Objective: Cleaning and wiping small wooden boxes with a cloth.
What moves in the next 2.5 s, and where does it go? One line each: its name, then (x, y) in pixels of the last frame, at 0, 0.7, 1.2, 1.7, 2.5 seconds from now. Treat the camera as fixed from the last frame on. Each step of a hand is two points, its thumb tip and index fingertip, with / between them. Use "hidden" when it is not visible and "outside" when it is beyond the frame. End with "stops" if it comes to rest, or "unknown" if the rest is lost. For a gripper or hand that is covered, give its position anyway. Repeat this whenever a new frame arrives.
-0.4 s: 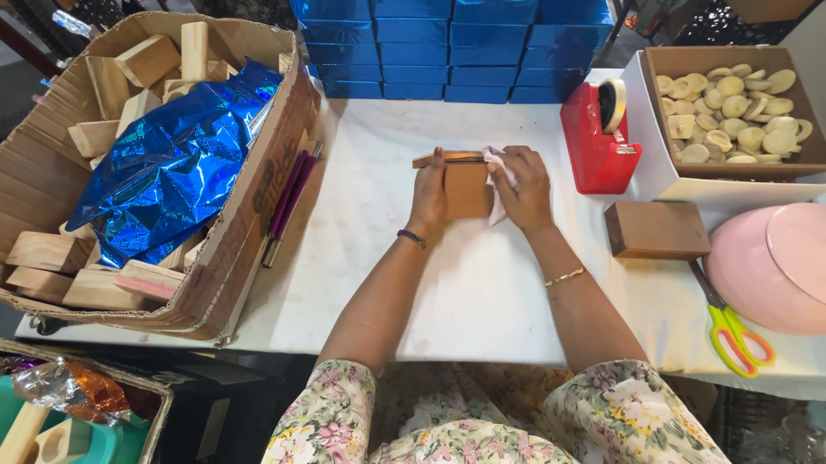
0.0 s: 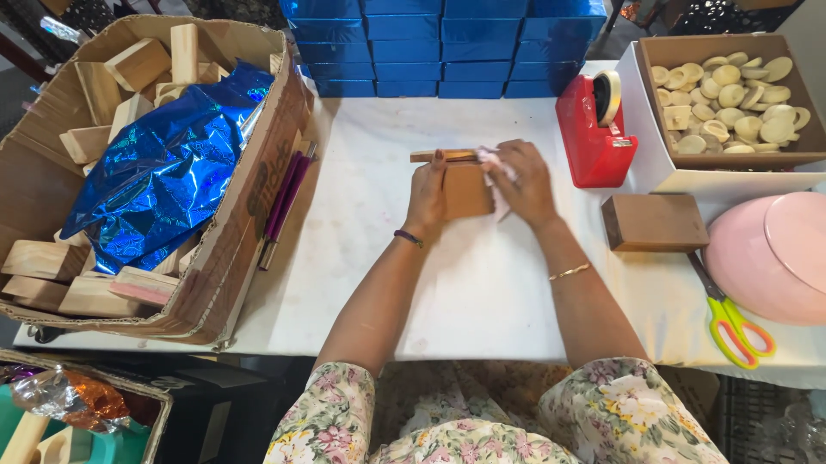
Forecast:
small brown wooden box: (462, 182) (456, 184) (454, 174) (451, 173) (470, 155)
pale pink cloth: (497, 178) (483, 181) (485, 173) (482, 176) (504, 159)
left hand: (437, 151)/(462, 171) (430, 150)/(450, 173) (419, 142)/(455, 152) (418, 149)/(452, 152) (483, 191)/(476, 174)
right hand: (485, 168)/(489, 153) (479, 173)/(483, 161) (477, 183)/(480, 158) (479, 182)/(479, 158) (507, 150)/(501, 147)

